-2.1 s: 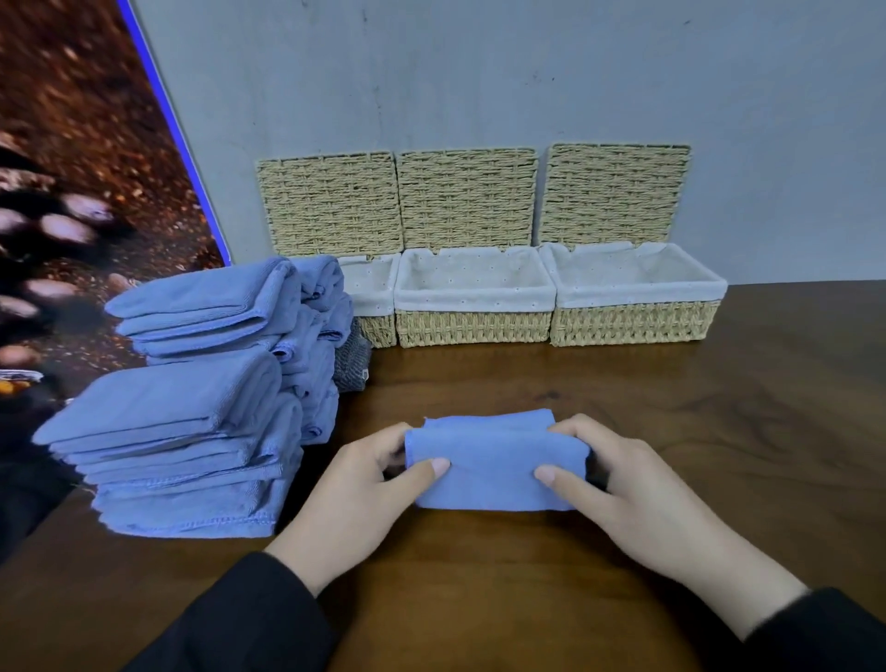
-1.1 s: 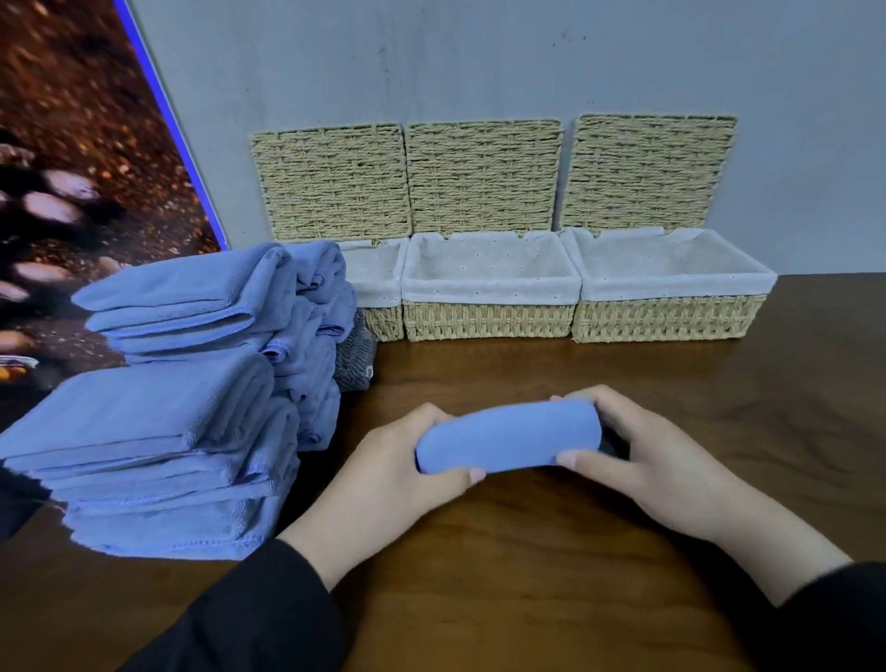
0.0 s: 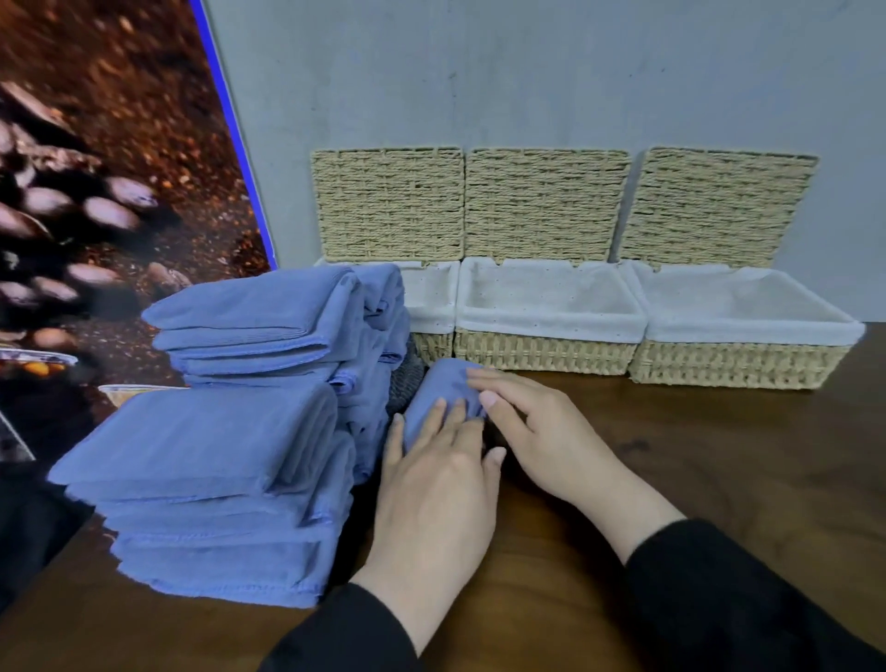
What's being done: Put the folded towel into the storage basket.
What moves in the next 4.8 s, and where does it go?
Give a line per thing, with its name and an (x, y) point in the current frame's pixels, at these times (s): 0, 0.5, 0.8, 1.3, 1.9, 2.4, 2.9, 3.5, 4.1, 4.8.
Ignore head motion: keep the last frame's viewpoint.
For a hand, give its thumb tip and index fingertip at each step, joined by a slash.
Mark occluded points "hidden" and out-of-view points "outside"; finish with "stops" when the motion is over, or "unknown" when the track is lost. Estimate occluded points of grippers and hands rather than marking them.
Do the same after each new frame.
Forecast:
light blue towel: (443, 402) (460, 419) (460, 419) (460, 419) (460, 419) (460, 419) (466, 389) (659, 427) (773, 483) (756, 500)
lidded wicker basket with white liner: (741, 320) (741, 320) (736, 324) (802, 381) outside outside stops
left hand: (486, 451)/(470, 428) (633, 415)/(628, 366) (633, 377)/(613, 317) (642, 358)/(615, 314) (744, 480)/(736, 462) (480, 423)/(476, 383) (433, 407)/(448, 380) (583, 395)/(599, 368) (694, 432)/(705, 384) (706, 448)/(702, 394)
right hand: (485, 397)/(466, 380) (693, 351)/(701, 316) (711, 333)/(710, 317) (757, 383)/(742, 396) (865, 555)/(825, 567) (556, 458)/(545, 413) (457, 418)/(467, 423) (669, 395)/(655, 366) (775, 482)/(788, 498) (765, 549)/(701, 438)

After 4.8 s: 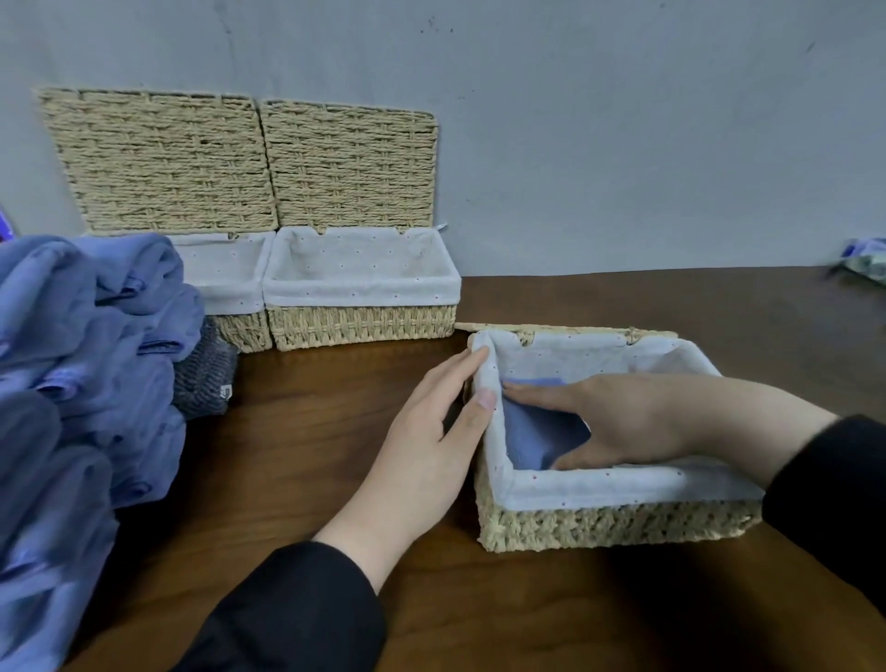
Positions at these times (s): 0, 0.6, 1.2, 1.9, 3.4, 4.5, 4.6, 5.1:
light blue towel: (540, 430) (513, 447) stops
light blue towel: (28, 457) (28, 457) (52, 427) (347, 383) (622, 467) stops
left hand: (488, 392)/(488, 343) (206, 447)/(256, 409) outside (259, 388)/(270, 369) (452, 423)/(464, 451) outside outside outside
right hand: (542, 470)/(498, 384) (377, 330)/(395, 366) outside (318, 266)/(329, 250) (627, 470)/(607, 386) (250, 497)/(265, 496) (67, 588)/(134, 514) outside/(76, 517)

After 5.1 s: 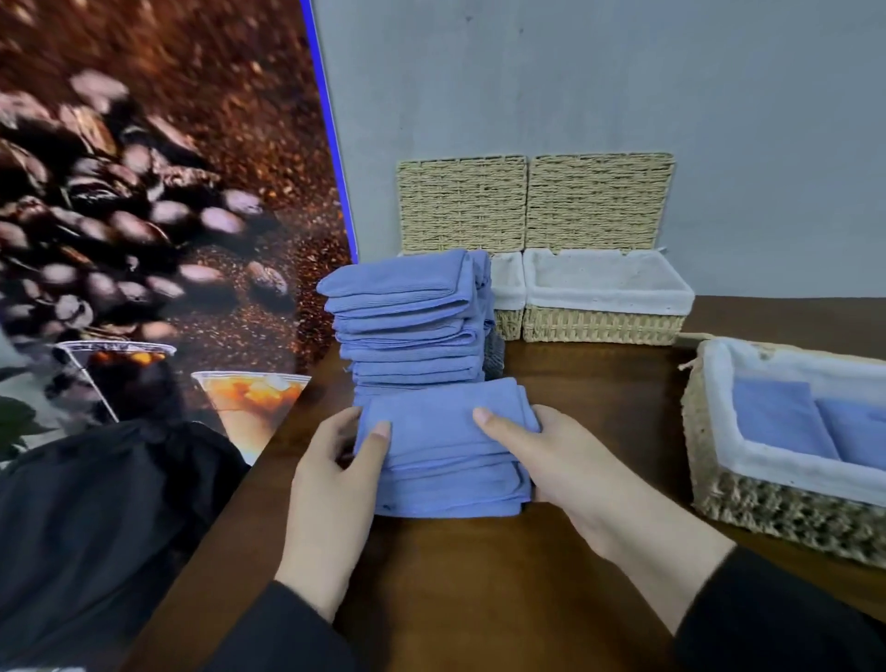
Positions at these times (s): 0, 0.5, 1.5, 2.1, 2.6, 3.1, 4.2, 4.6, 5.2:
light blue towel: (443, 423) (584, 438) (807, 388) (786, 405) (776, 412) (766, 413) stops
light blue towel: (446, 488) (598, 519) (587, 495) (581, 491) (581, 497) (705, 394) outside outside outside
left hand: (380, 421)/(369, 403) (525, 461)/(507, 434) (611, 453)/(616, 437) (603, 449)/(601, 426) (617, 469)/(579, 469) (731, 331)/(695, 341) (735, 406)/(768, 393) (749, 404)/(766, 394) (742, 389)/(764, 374)
right hand: (475, 402)/(479, 411) (610, 426)/(619, 395) (822, 359)/(822, 383) (780, 433)/(744, 351) (778, 440)/(744, 361) (877, 342)/(827, 291) outside/(881, 384) outside/(872, 398) outside

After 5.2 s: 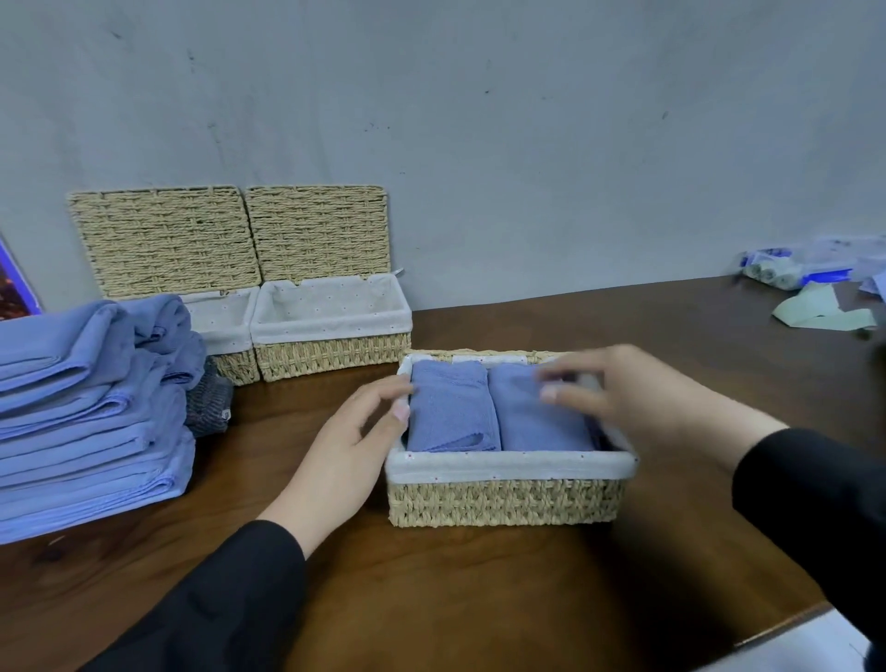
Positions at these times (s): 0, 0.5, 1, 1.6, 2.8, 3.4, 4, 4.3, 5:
lidded wicker basket with white liner: (508, 443) (519, 444) (524, 441) (520, 439) (501, 295) (488, 293) stops
lidded wicker basket with white liner: (331, 324) (331, 324) (331, 324) (331, 324) (331, 324) (331, 324) (360, 343) (379, 361) (405, 419)
left hand: (401, 402)/(420, 384) (426, 332)/(435, 351) (439, 295)/(443, 319) (448, 428)/(456, 408) (471, 307)/(466, 298) (327, 333)/(313, 314) (289, 334)/(297, 315) (302, 360)/(315, 343) (282, 424)/(309, 411)
right hand: (540, 396)/(528, 373) (574, 340)/(579, 368) (579, 306)/(569, 314) (611, 458)/(589, 419) (496, 315)/(503, 285) (369, 341)/(363, 311) (367, 343)/(367, 354) (382, 359)/(385, 375) (423, 403)/(429, 443)

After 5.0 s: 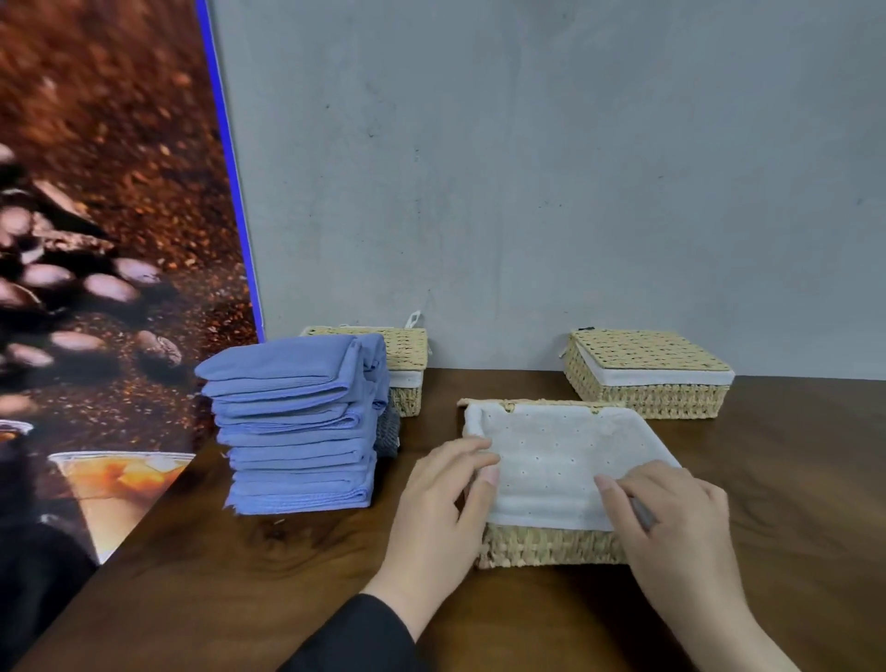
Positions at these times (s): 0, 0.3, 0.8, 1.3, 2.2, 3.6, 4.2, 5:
light blue towel: (277, 366) (277, 366) (287, 370) (414, 357) (529, 447) (500, 461) stops
light blue towel: hidden hidden hidden (283, 399) (283, 399) (283, 399) (353, 375) (587, 416)
left hand: (486, 465)/(500, 456) (332, 413)/(309, 364) (300, 407)/(315, 391) (373, 354)/(330, 319) (454, 415)/(458, 396) (312, 402)/(335, 405) (311, 383)/(308, 365) (478, 433)/(497, 432)
right hand: (611, 471)/(613, 513) (465, 390)/(461, 377) (307, 373)/(353, 363) (449, 355)/(457, 363) (513, 456)/(528, 469) (365, 388)/(396, 405) (383, 353)/(394, 350) (592, 394)/(588, 397)

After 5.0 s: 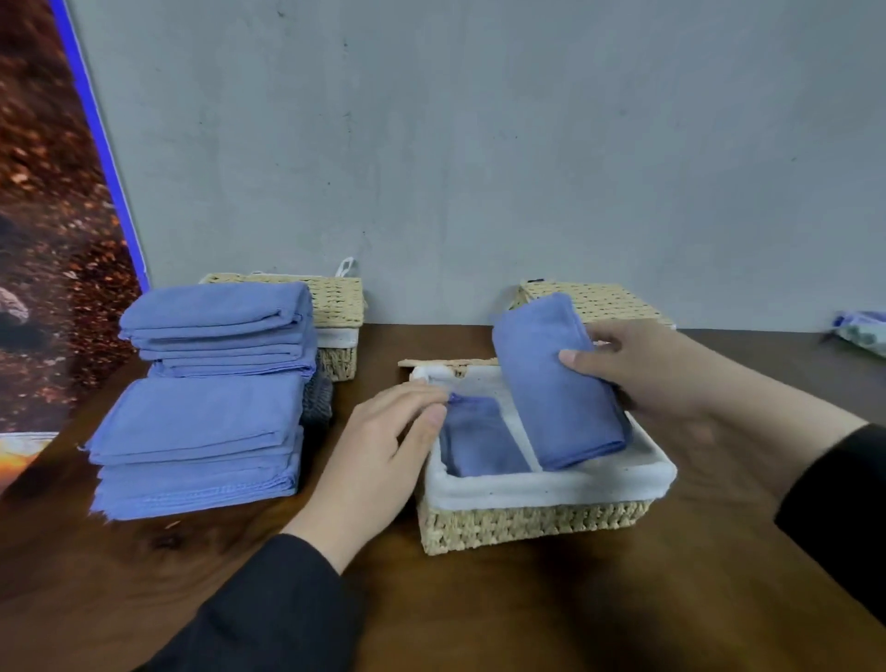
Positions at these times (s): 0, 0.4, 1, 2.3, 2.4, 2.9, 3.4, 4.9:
light blue towel: (558, 381) (548, 413) (555, 420) (493, 429) (493, 429) (493, 429) (493, 429) hidden
light blue towel: (198, 418) (198, 418) (198, 418) (198, 418) (198, 418) (242, 387) (419, 340) (461, 443)
left hand: (432, 405)/(451, 400) (434, 407)/(452, 406) (435, 406)/(450, 407) (207, 376)/(239, 406) (207, 376)/(231, 413) (223, 370)/(217, 346) (398, 339)/(405, 342) (232, 440)/(232, 440)
right hand: (561, 354)/(554, 358) (553, 414)/(594, 425) (534, 414)/(531, 380) (283, 399)/(322, 405) (253, 406)/(297, 417) (263, 376)/(285, 348) (427, 316)/(426, 301) (393, 368)/(389, 389)

